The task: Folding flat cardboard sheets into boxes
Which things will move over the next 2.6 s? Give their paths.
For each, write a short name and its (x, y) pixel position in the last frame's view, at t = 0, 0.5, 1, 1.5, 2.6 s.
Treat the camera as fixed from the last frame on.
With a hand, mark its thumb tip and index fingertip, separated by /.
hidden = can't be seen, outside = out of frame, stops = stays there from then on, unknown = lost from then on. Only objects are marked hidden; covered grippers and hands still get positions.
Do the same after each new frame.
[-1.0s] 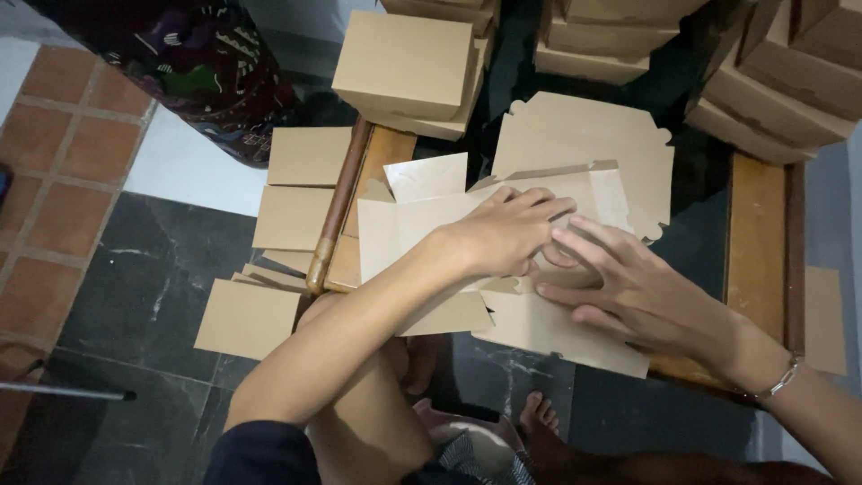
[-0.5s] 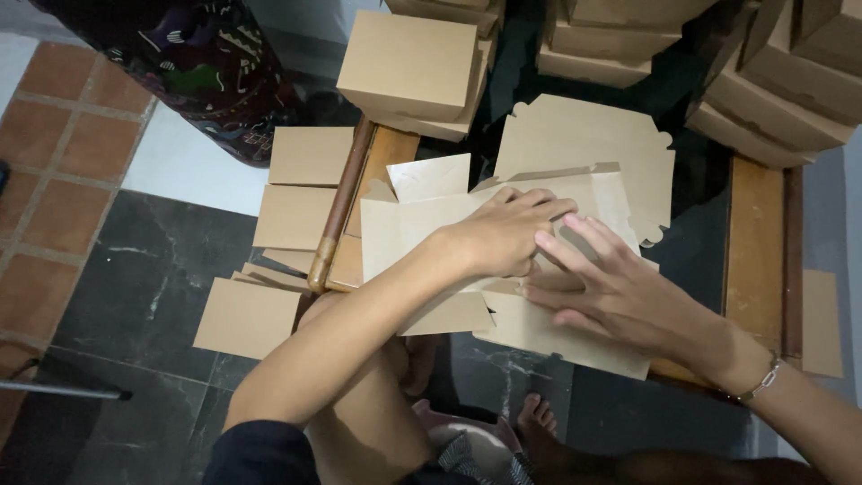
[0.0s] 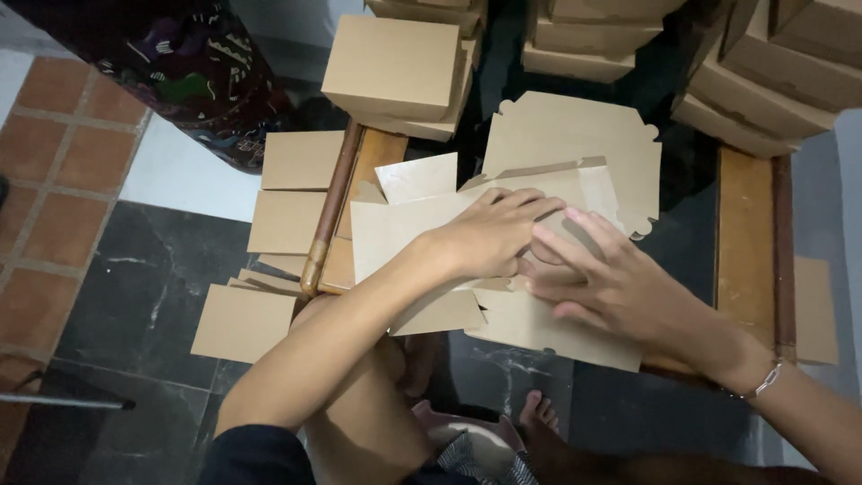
left hand: (523, 268)/(571, 227) (528, 273)/(569, 262) (528, 271)/(569, 258) (525, 267)/(566, 259) (547, 271)/(546, 240)
right hand: (551, 320)/(526, 286) (597, 306)/(573, 279) (624, 300)/(606, 280) (588, 314)/(567, 286) (554, 328)/(522, 288)

